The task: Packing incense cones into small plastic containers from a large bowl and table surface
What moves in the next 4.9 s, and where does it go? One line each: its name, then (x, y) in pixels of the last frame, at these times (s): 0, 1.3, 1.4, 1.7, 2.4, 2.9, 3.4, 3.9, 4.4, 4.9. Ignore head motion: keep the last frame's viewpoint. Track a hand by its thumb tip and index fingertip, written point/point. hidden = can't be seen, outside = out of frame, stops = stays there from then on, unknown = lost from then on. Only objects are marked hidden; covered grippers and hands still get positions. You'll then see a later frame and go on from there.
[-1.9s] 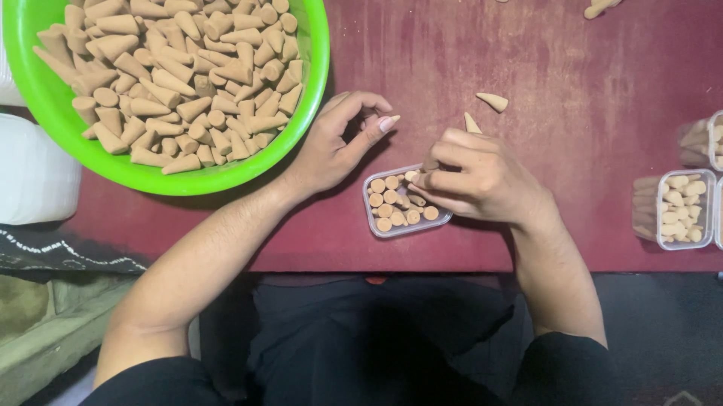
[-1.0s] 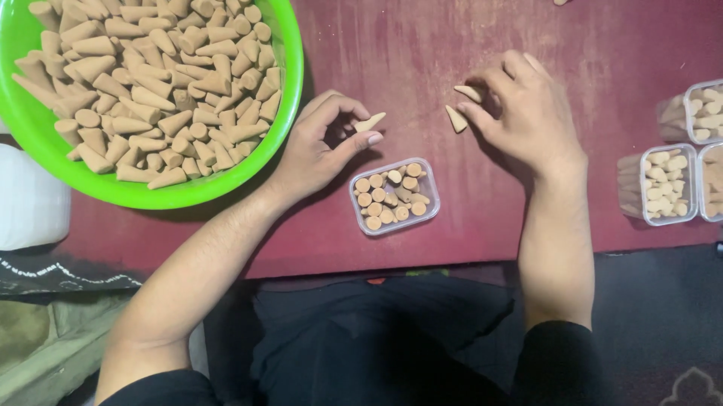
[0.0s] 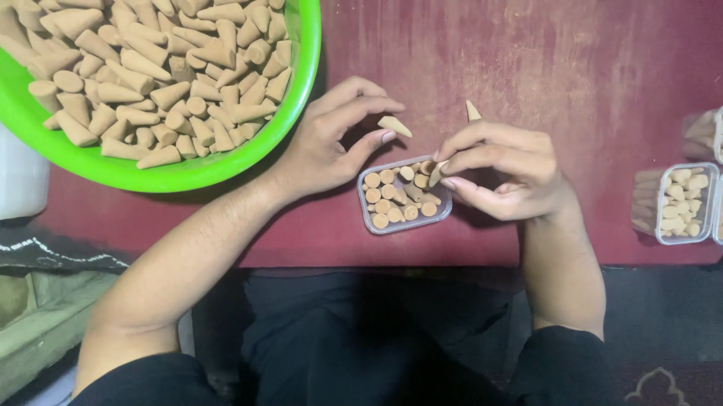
small clear plastic container: (404, 194) (404, 193) (405, 190) (408, 196) (413, 196) (413, 196) (413, 196) (407, 200) (416, 221) (416, 223)
tan incense cone: (394, 125) (400, 152) (399, 152) hidden hidden hidden hidden hidden hidden hidden
tan incense cone: (436, 173) hidden hidden hidden hidden (559, 203) (558, 201) (563, 203) (514, 221) (410, 214)
left hand: (397, 128)/(405, 112) (404, 155)/(400, 145) (403, 160)/(399, 149) (409, 184)/(414, 174) (419, 193)/(426, 183) (431, 192)/(435, 187) (423, 184)/(457, 154) (432, 200)/(451, 185) (421, 196)/(413, 183) (422, 193)/(413, 183)
right hand: (442, 179)/(442, 176) (430, 216)/(433, 183) (431, 218)/(434, 185) (428, 223)/(438, 201) (511, 197)/(505, 186) (539, 182)/(540, 176) (542, 184)/(552, 170) (545, 185)/(572, 171) (494, 214)/(531, 213) (416, 219)/(419, 215)

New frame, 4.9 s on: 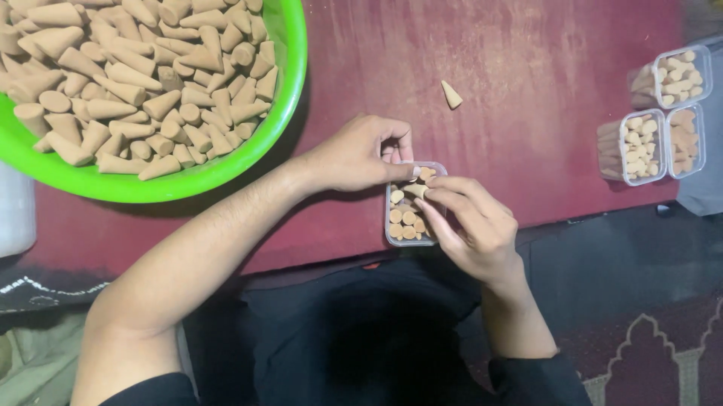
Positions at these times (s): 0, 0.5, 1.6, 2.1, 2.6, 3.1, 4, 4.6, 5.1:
tan incense cone: (416, 191) (407, 185) (400, 195) (399, 197) hidden hidden (400, 209) stops
left hand: (418, 176)/(407, 168) (414, 170)/(403, 168) (393, 197)/(409, 168) (393, 196)/(406, 169) (392, 205)/(407, 161) stops
right hand: (419, 198)/(421, 193) (418, 196)/(414, 199) (404, 197)/(402, 194) (403, 205)/(404, 201) (404, 204)/(403, 194) (403, 205)/(413, 207) (411, 219)/(403, 214) (410, 217)/(409, 213) (413, 218)/(413, 217)

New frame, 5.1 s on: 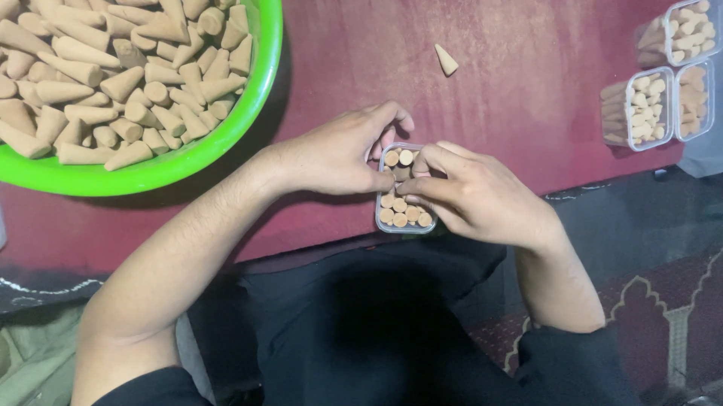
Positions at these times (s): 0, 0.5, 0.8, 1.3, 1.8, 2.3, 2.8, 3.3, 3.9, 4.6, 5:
tan incense cone: (446, 60) (446, 60) (443, 59) (425, 161) (402, 171) stops
tan incense cone: hidden hidden hidden hidden hidden hidden hidden hidden outside (452, 114) (459, 175)
left hand: (388, 185)/(408, 130) (387, 184)/(406, 131) (397, 183)/(407, 137) (393, 182)/(408, 138) (387, 184)/(407, 131) (387, 182)/(407, 131) (393, 180)/(406, 138) (398, 177)/(405, 151) (409, 155)/(410, 125) (411, 119)/(425, 88) (407, 112)/(425, 88)
right hand: (412, 196)/(411, 195) (428, 162)/(422, 152) (439, 77)/(448, 59) (438, 172)/(440, 156) (407, 178)/(409, 176) (408, 179)/(413, 181) (443, 132)/(436, 124) unknown

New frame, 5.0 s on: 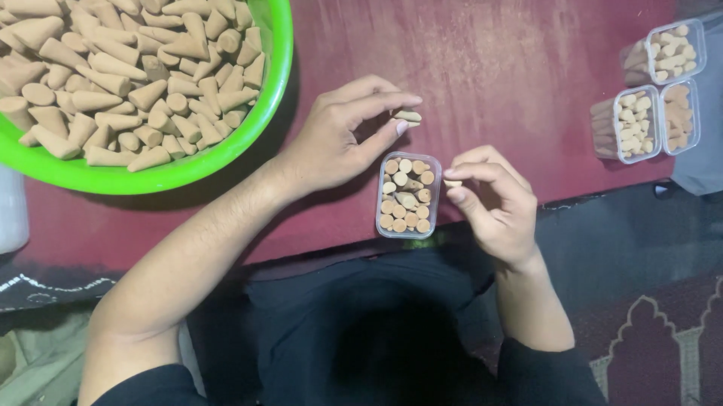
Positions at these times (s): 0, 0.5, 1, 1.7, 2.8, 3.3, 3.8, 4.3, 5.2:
tan incense cone: (453, 182) (399, 196) (397, 197) (397, 197) hidden hidden hidden hidden hidden
tan incense cone: (408, 115) (402, 115) (409, 126) (437, 157) (417, 178) stops
tan incense cone: (408, 123) (402, 123) (405, 133) (403, 147) (382, 115) stops
left hand: (404, 123)/(420, 102) (401, 122)/(415, 102) (406, 130)/(424, 112) (416, 156)/(424, 129) (405, 185)/(420, 164) (403, 183)/(416, 156) (401, 183)/(417, 154) (402, 184)/(415, 162) (407, 184)/(415, 158)
right hand: (447, 191)/(447, 175) (395, 204)/(402, 201) (415, 201)/(418, 191) (437, 168)/(443, 151) (417, 182)/(420, 181) (421, 186)/(418, 183) (410, 207)/(416, 179) (427, 201)/(421, 184) (437, 225)/(423, 183)

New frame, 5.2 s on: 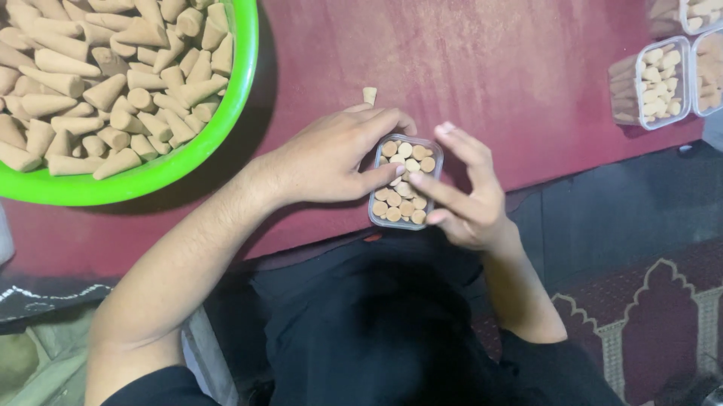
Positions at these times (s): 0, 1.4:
left hand: (400, 170)/(408, 141) (381, 119)/(390, 119)

